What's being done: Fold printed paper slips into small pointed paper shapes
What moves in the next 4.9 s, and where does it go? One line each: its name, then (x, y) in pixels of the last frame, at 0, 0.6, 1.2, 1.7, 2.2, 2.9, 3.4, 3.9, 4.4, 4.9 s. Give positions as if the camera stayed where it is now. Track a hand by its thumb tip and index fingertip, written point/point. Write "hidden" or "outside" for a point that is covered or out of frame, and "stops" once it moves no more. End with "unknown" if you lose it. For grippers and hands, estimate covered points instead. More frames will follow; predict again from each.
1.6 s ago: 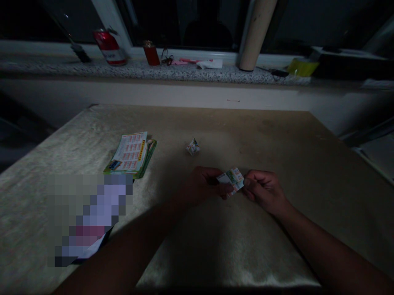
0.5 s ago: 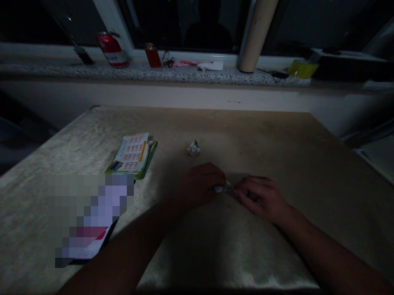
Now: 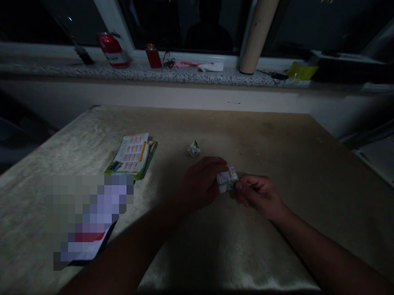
partly folded printed paper slip: (227, 179) (227, 184) (228, 189) (230, 188) (230, 198) (233, 204) (232, 205) (232, 202) (231, 195) (232, 188)
left hand: (220, 178)/(228, 173) (232, 188)/(228, 187) (230, 190)/(230, 191) (232, 192)/(230, 190) (234, 193)/(230, 193) (235, 199)/(228, 200) (238, 197)/(229, 199) (237, 190)/(229, 194) (233, 186)/(228, 188) (231, 186)/(226, 194)
right hand: (236, 185)/(238, 197) (235, 191)/(244, 201) (237, 192)/(243, 203) (238, 189)/(244, 201) (237, 195)/(245, 205) (239, 199)/(247, 207) (240, 200)/(248, 205) (240, 194)/(247, 201) (240, 190)/(245, 199) (241, 187)/(246, 197)

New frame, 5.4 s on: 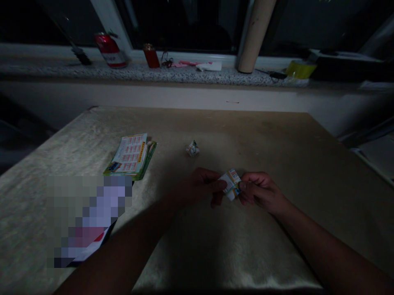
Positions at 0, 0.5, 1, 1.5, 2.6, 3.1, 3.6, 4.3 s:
partly folded printed paper slip: (231, 184) (231, 180) (231, 179) (228, 177) (228, 174) stops
left hand: (229, 185)/(226, 196) (233, 188)/(229, 195) (235, 190)/(227, 200) (235, 188)/(227, 198) (232, 183)/(221, 197) (227, 179)/(219, 189) stops
right hand: (239, 184)/(244, 195) (241, 181)/(243, 193) (241, 181)/(243, 193) (237, 181)/(240, 193) (236, 180)/(239, 192) (234, 177)/(237, 191) stops

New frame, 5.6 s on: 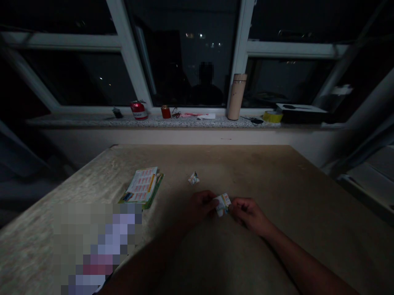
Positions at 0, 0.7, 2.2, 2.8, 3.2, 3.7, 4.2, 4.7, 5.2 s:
partly folded printed paper slip: (223, 204) (222, 214) stops
left hand: (220, 201)/(218, 204) (221, 211)/(221, 205) (216, 209)/(214, 213) (216, 208)/(213, 211) (217, 209)/(214, 211) (217, 209)/(214, 210) (219, 208)/(212, 212) stops
right hand: (229, 206)/(236, 218) (230, 220)/(223, 216) (227, 209)/(227, 213) (226, 206)/(228, 210) (224, 209)/(229, 214) (225, 206)/(227, 212) (225, 209)/(228, 214) stops

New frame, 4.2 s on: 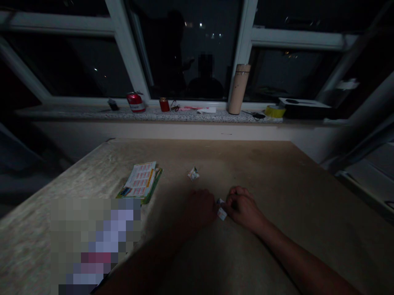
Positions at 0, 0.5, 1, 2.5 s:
left hand: (219, 204)/(212, 207) (220, 204)/(211, 207) (217, 206)/(210, 208) (220, 205)/(222, 201)

